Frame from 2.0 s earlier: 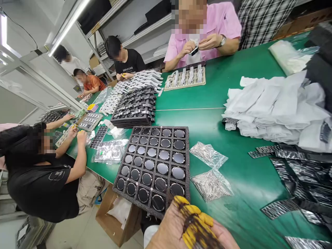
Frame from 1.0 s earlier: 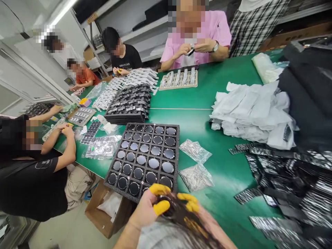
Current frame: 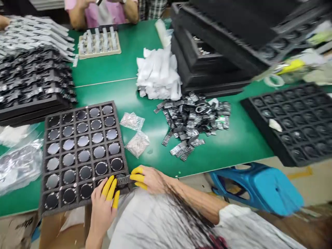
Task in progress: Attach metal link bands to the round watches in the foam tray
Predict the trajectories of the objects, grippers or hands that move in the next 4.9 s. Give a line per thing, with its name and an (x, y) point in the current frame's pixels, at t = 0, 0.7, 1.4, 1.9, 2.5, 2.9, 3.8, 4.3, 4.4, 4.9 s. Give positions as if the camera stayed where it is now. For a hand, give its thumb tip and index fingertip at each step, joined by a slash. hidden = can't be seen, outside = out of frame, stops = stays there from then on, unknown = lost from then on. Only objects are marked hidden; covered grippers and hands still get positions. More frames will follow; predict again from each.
black metal link band: hidden hidden (128, 185) (125, 185) (129, 179) (133, 184) (135, 192) (140, 193) (138, 176) (139, 182)
left hand: (114, 193)/(118, 181) (116, 187)/(119, 176) (125, 190)/(134, 191) (128, 184)/(130, 184) (130, 184)/(134, 180) (129, 183)/(135, 189) (130, 186)/(137, 190) (128, 179)/(131, 173) (121, 173)/(121, 165) (116, 167)/(116, 163)
right hand: (135, 185)/(129, 180) (173, 135)/(172, 140) (146, 137)/(144, 136) (152, 144)/(150, 148) (139, 186)/(133, 184) unknown

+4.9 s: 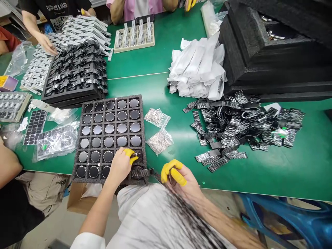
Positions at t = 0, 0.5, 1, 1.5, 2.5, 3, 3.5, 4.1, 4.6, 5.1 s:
round black watch case: (134, 156) (143, 170) (145, 174) (143, 172) (106, 165) (135, 173) (138, 174) (143, 176) (144, 179) (137, 175)
black metal link band: (157, 176) (152, 176) (150, 177) (148, 183) (131, 177) (142, 185) (145, 178) (148, 168) (150, 171) (146, 176)
left hand: (134, 157)/(135, 154) (148, 173)/(148, 166) (142, 176)/(152, 166) (143, 178)/(153, 167) (115, 166)/(114, 161) (143, 174)/(139, 168) unknown
right hand: (170, 169)/(167, 174) (150, 175)/(147, 182) (145, 180)/(150, 188) (149, 174)/(150, 182) (141, 191)/(142, 190) (159, 148)/(158, 146) (171, 137)/(171, 138) (155, 170)/(155, 166) (154, 166)/(156, 168) (160, 175)/(154, 176)

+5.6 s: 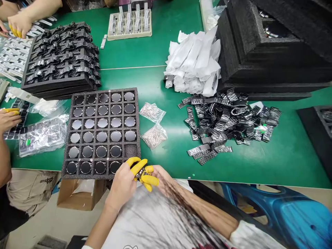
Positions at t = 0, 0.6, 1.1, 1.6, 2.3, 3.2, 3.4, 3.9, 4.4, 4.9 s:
round black watch case: (139, 171) (138, 170) (135, 180) (129, 153) stops
black metal link band: (144, 174) (142, 176) (146, 179) (136, 153) stops
black metal link band: hidden hidden hidden hidden hidden (179, 163) (153, 173) (144, 185) (141, 174) (145, 169)
left hand: (132, 174)/(146, 161) (140, 176)/(146, 162) (135, 174)/(138, 167) (124, 157)/(132, 148) (128, 156)/(132, 149) (166, 180)/(166, 159) (159, 179)/(160, 177) (137, 181)/(149, 186) (140, 173)/(143, 172) (141, 172)/(145, 164)
right hand: (143, 175)/(145, 184) (143, 171)/(139, 175) (142, 181)/(144, 180) (146, 154)/(139, 155) (152, 141)/(149, 135) (187, 170)/(187, 162) (161, 152)/(157, 144) (162, 133)/(160, 132) (164, 136)/(161, 137) (153, 167)/(148, 161)

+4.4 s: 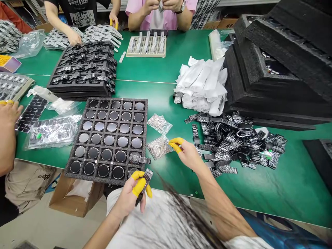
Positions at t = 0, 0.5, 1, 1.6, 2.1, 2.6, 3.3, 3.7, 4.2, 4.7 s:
round black watch case: (136, 143) (136, 143) (136, 143) (136, 143) (135, 141) (149, 174) (147, 173) (148, 174) (121, 168) (140, 177)
black metal link band: (145, 181) (150, 176) (151, 186) (175, 185) (173, 184) (153, 178) (153, 185) (153, 183) (138, 180) (142, 188)
left hand: (145, 180)/(146, 180) (146, 178)/(149, 172) (151, 181)/(157, 178) (137, 145)/(137, 141) (136, 143)/(137, 140) (144, 177)/(157, 167) (150, 185)/(159, 170) (152, 185)/(160, 172) (131, 169)/(125, 166) (149, 178)/(144, 170)
right hand: (171, 146)/(167, 147) (159, 175)/(153, 169) (160, 176)/(159, 171) (202, 179)/(195, 181) (178, 169)/(172, 174) (154, 180)/(150, 187) (156, 178)/(150, 184) (152, 178)/(149, 185) (146, 189)/(147, 188) (171, 143)/(168, 141)

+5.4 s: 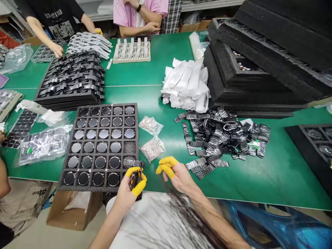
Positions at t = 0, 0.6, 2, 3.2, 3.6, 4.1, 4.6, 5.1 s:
round black watch case: (135, 181) (139, 188) (138, 191) (139, 181) (138, 179) (138, 180) (137, 194) (128, 166)
black metal link band: (140, 188) (145, 178) (145, 183) (143, 185) (143, 185) (142, 187) (146, 191) (137, 169)
left hand: (144, 180)/(140, 170) (146, 187)/(144, 171) (149, 194)/(150, 179) (131, 188)/(147, 172) (139, 190)/(147, 173) (141, 191)/(150, 177) (132, 192)/(139, 172) (120, 163)/(129, 162)
right hand: (162, 164)/(159, 166) (152, 182)/(151, 180) (148, 192)/(143, 176) (143, 190)/(143, 198) (144, 184)/(141, 189) (147, 189)/(138, 189) (148, 192)/(141, 183) (141, 169)/(136, 169)

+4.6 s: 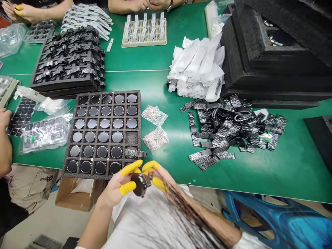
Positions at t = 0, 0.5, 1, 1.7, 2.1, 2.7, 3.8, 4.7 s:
round black watch case: (139, 184) (130, 157) (131, 136) stops
black metal link band: (148, 181) (138, 159) (135, 137) stops
black metal link band: hidden hidden hidden hidden (182, 133) (149, 180) (148, 168) (149, 194)
left hand: (133, 182)/(141, 162) (121, 153)/(130, 152) (125, 142)/(130, 133) (133, 161)/(139, 150) (147, 172)/(153, 160) (148, 179)/(158, 182) (146, 171)/(149, 159) (144, 169)/(164, 180)
right hand: (150, 183)/(143, 173) (142, 159)/(138, 159) (139, 138)/(135, 136) (188, 120)/(187, 115) (180, 136)/(182, 138) (165, 134)/(165, 133) (154, 165)/(154, 161) (159, 188)/(157, 179)

